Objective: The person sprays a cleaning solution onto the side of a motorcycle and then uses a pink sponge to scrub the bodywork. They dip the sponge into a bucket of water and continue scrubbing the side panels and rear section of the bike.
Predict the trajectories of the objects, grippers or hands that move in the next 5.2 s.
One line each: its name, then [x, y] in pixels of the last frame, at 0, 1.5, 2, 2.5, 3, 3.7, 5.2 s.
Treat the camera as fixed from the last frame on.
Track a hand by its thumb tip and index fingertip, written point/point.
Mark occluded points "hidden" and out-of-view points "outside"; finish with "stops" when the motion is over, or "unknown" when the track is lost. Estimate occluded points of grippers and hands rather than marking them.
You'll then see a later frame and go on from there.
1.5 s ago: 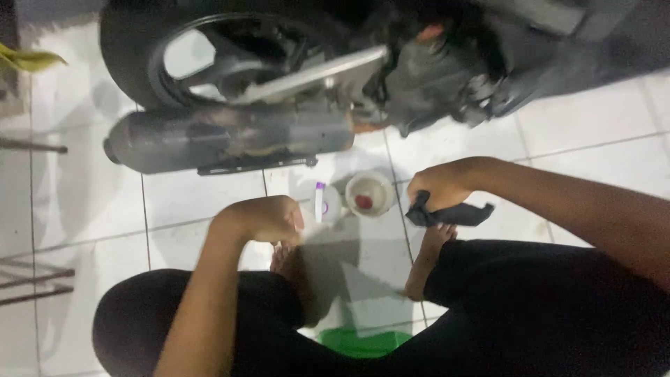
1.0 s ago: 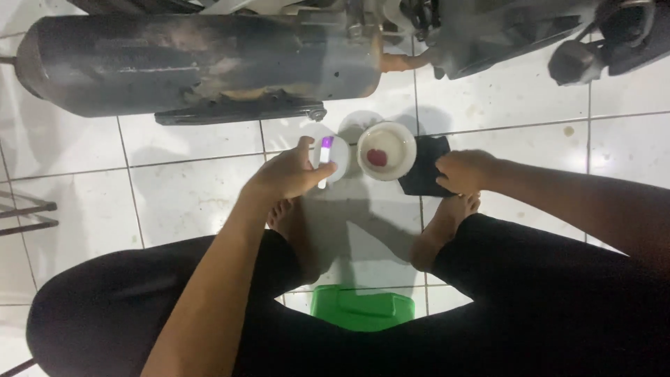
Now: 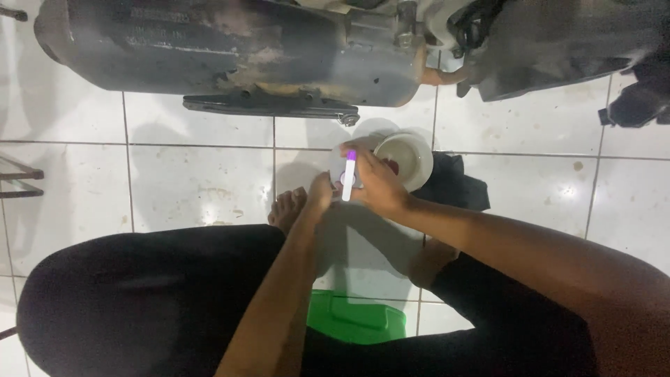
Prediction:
white spray bottle with purple nozzle: [348, 176] hidden [528, 238] [548, 278] [595, 268] [566, 256] [567, 217]
left hand: [337, 173]/[335, 177] outside/[317, 83] [529, 371]/[424, 116] [540, 364]/[513, 175] [538, 335]/[512, 184] [536, 317]/[529, 198] [527, 292]/[498, 181]

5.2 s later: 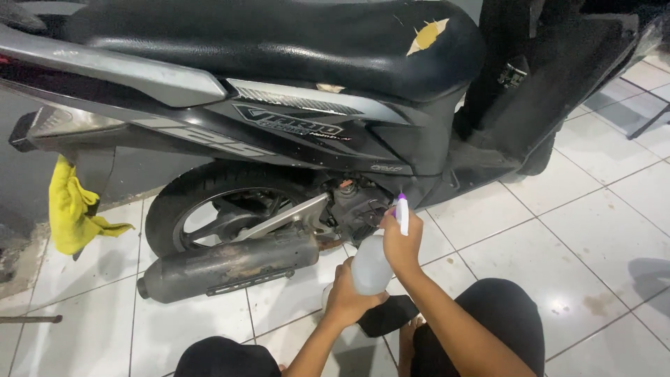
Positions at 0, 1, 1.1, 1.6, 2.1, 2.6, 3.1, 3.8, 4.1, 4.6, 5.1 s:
white spray bottle with purple nozzle: [376, 257] [269, 235] [257, 230] [188, 219] [246, 215] [195, 228] [268, 228] [335, 246] [346, 244] [356, 254] [367, 266]
left hand: [387, 295]/[360, 262] [309, 256]/[264, 236] [298, 252]/[249, 232] [234, 239]/[176, 227] [280, 240]/[239, 228] [234, 244]/[183, 234] [298, 255]/[254, 234] [362, 282]/[323, 243] [366, 282]/[331, 237] [376, 293]/[337, 254] [377, 306]/[351, 265]
right hand: [389, 219]/[383, 219] [223, 208]/[214, 206] [207, 199]/[198, 204] [112, 179]/[107, 185] [181, 178]/[175, 179] [111, 190]/[109, 194] [217, 190]/[213, 193] [325, 211]/[314, 202] [354, 201]/[349, 199] [355, 220]/[348, 219] [377, 226]/[373, 229]

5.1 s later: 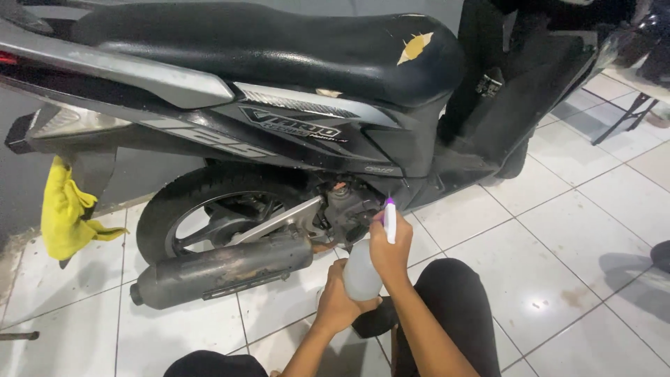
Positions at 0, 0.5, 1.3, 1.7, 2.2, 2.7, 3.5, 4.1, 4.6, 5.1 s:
white spray bottle with purple nozzle: [365, 264] [323, 272] [290, 314] [293, 321] stops
small pink sponge: [332, 311] [332, 311] [332, 311] [332, 311] [332, 311] [338, 324] hidden hidden [332, 319] [331, 316]
left hand: [378, 300]/[351, 264] [353, 296]/[319, 263] [306, 321]/[285, 309] [316, 333]/[291, 320] [310, 332]/[289, 315] [353, 345]/[350, 348] [332, 321]/[339, 330] stops
right hand: [376, 224]/[373, 227] [319, 268]/[311, 257] [285, 305]/[281, 304] [275, 324]/[285, 307] [316, 305]/[319, 293] [340, 325]/[340, 318] [335, 322]/[339, 315] [340, 319]/[344, 315] [326, 318]/[333, 311] [334, 319]/[330, 311]

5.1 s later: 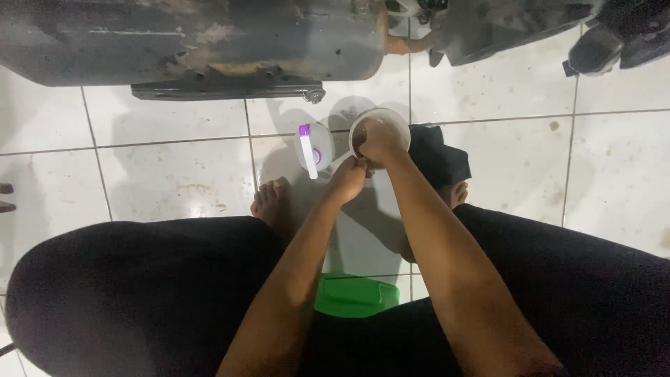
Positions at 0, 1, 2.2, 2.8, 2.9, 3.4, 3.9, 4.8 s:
small pink sponge: [361, 139] [374, 149] hidden hidden hidden hidden hidden hidden
left hand: [363, 160]/[367, 167] [371, 160]/[368, 163] [366, 155]/[367, 161] [366, 157]/[366, 162] [364, 153]/[370, 160] [367, 152]/[373, 155] [366, 151]/[369, 154] [371, 145]/[381, 156]
right hand: [364, 147]/[362, 131] [353, 140]/[367, 131] [365, 134]/[371, 132] [368, 141]/[374, 133] [367, 142]/[375, 137] [369, 133]/[374, 134] [365, 133]/[375, 123] [378, 143]/[379, 136]

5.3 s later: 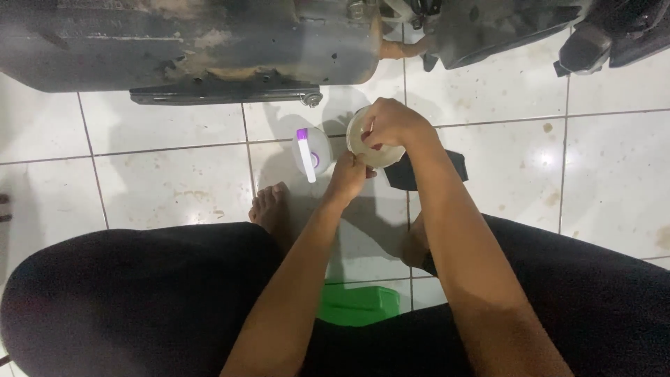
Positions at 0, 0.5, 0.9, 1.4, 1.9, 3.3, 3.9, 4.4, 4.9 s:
small pink sponge: [372, 140] [371, 139] [372, 140] [376, 154] [372, 159] [371, 160] hidden hidden hidden
left hand: [363, 149]/[371, 154] [363, 149]/[369, 153] [359, 149]/[365, 155] [366, 145]/[371, 148] [365, 150]/[367, 154] [417, 279]/[413, 275] unknown
right hand: [371, 144]/[364, 137] [375, 145]/[365, 129] [374, 146]/[371, 132] [368, 153]/[368, 138] [367, 157]/[365, 148] [351, 179]/[359, 144] unknown

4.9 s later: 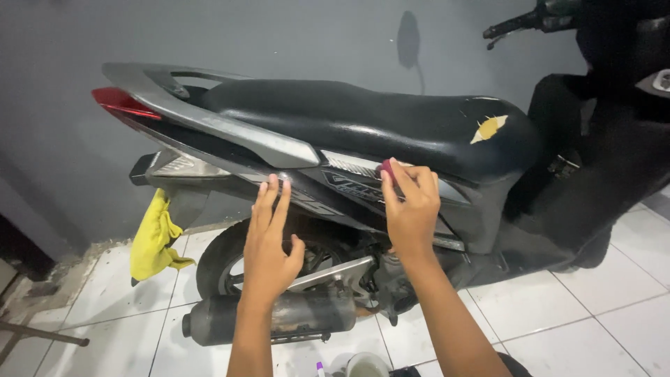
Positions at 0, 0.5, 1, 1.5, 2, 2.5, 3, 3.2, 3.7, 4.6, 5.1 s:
small pink sponge: [388, 169] [438, 187] [455, 193] [436, 184] [452, 193] [461, 198] [457, 201] [460, 197] [410, 181] [363, 169] [369, 168]
right hand: [383, 173]/[388, 160] [434, 190]/[442, 179] [454, 192]/[459, 183] [433, 186]/[438, 175] [449, 196]/[457, 186] [460, 199]/[468, 191] [456, 203]/[463, 195] [458, 200]/[464, 193] [406, 182]/[411, 172] [359, 173]/[362, 159] [364, 172]/[367, 158]

